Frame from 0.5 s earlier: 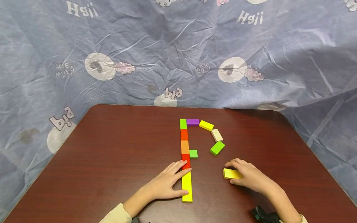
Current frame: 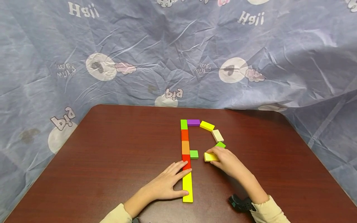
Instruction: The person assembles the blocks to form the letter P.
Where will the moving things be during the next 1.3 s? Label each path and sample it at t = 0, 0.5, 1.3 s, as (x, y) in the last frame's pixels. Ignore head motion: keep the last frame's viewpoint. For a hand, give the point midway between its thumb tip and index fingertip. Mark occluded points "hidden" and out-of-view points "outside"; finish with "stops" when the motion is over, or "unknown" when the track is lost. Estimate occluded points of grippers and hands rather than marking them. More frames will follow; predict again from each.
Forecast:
right hand: (214, 158) (206, 157) (226, 147)

